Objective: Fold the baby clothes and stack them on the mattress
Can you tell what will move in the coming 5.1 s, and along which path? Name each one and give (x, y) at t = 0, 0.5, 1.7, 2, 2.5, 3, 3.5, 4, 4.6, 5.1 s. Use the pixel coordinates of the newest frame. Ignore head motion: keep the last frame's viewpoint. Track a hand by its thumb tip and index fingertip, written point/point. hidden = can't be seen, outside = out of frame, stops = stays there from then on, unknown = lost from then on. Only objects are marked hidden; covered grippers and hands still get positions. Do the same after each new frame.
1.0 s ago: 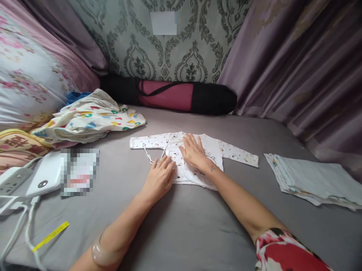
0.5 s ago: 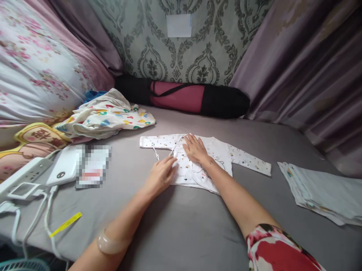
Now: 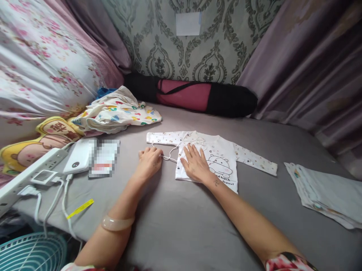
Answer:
left hand: (159, 157)/(163, 157) (151, 158)/(152, 160) (161, 155)/(159, 158) (158, 145)/(157, 148) (182, 151)/(180, 143) (154, 166)/(146, 167) (195, 148)/(193, 134) (184, 172)/(180, 168) (199, 172)/(199, 161) (209, 172)/(206, 164)

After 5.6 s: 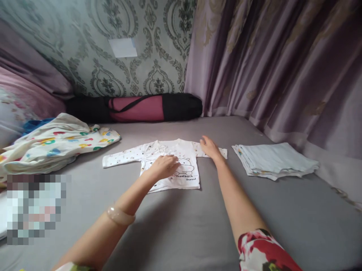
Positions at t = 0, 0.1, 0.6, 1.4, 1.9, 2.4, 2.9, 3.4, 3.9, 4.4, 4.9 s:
left hand: (179, 165)/(178, 167) (181, 158)/(183, 157) (192, 150)/(195, 144) (197, 156)/(194, 143) (188, 153)/(186, 140) (170, 145)/(167, 143) (164, 149)/(167, 146) (163, 151)/(165, 148) (156, 145)/(155, 141) (124, 148)/(125, 149) (113, 155)/(107, 157)
right hand: (202, 141)/(202, 137) (211, 142)/(212, 139) (221, 149)/(221, 148) (207, 130)/(207, 130) (196, 131)/(197, 132) (191, 133)/(183, 139) (189, 147)/(189, 141) (188, 149)/(192, 142) (179, 150)/(185, 143) (162, 153)/(163, 145) (155, 150)/(157, 145)

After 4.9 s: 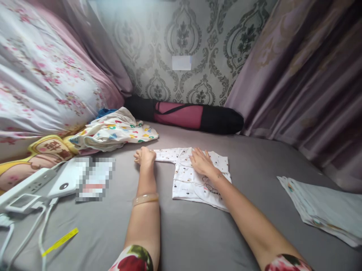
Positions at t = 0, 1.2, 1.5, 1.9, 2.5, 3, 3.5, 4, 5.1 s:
right hand: (191, 157)/(191, 152) (167, 157)/(172, 149) (191, 151)/(194, 145) (190, 156)/(192, 150) (172, 160)/(177, 150) (195, 146)/(192, 148) (202, 154)/(200, 152) (210, 163)/(208, 157) (199, 161)/(200, 154)

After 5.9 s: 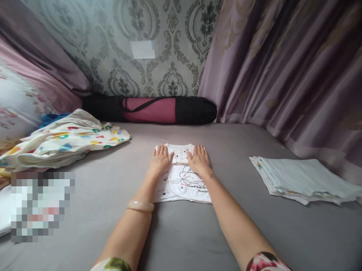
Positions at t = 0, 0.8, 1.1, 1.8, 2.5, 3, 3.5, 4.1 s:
left hand: (172, 153)/(166, 147) (173, 153)/(169, 146) (170, 154)/(165, 148) (167, 156)/(164, 148) (175, 158)/(173, 149) (169, 191)/(170, 170) (149, 204)/(156, 202) (149, 196)/(158, 191)
right hand: (188, 152)/(196, 147) (177, 161)/(175, 151) (173, 165)/(173, 154) (192, 155)/(195, 147) (180, 158)/(178, 151) (186, 190)/(183, 172) (211, 205)/(204, 204) (212, 199)/(201, 194)

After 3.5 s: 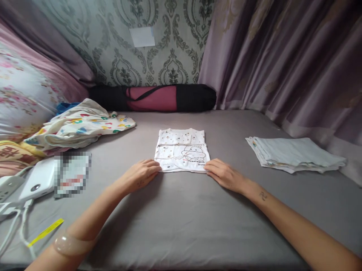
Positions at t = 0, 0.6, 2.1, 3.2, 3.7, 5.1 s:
white printed baby shirt: (182, 151) (182, 150) (183, 159) (183, 152) stops
left hand: (158, 172)/(163, 172) (157, 167)/(165, 164) (155, 166)/(158, 164) (159, 143)/(158, 144) (179, 150)/(179, 143) (178, 152)/(178, 143)
right hand: (210, 173)/(204, 173) (211, 169)/(201, 165) (214, 160)/(211, 156) (207, 144)/(207, 143) (181, 153)/(179, 143) (185, 153)/(183, 143)

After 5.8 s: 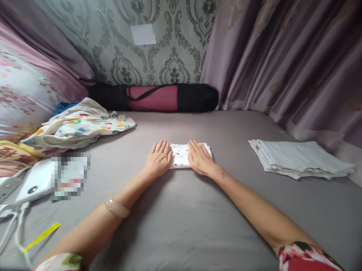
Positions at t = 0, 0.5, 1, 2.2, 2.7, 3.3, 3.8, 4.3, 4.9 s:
left hand: (172, 154)/(169, 145) (169, 153)/(166, 145) (165, 156)/(164, 147) (160, 157)/(162, 149) (154, 152)/(156, 146) (151, 150)/(155, 146) (175, 158)/(176, 150) (172, 153)/(169, 144) (165, 149)/(164, 145)
right hand: (190, 156)/(189, 145) (193, 155)/(192, 145) (199, 156)/(201, 147) (188, 155)/(187, 147) (175, 157)/(174, 149) (153, 158)/(156, 147) (181, 158)/(180, 148) (191, 156)/(192, 146) (201, 148)/(200, 145)

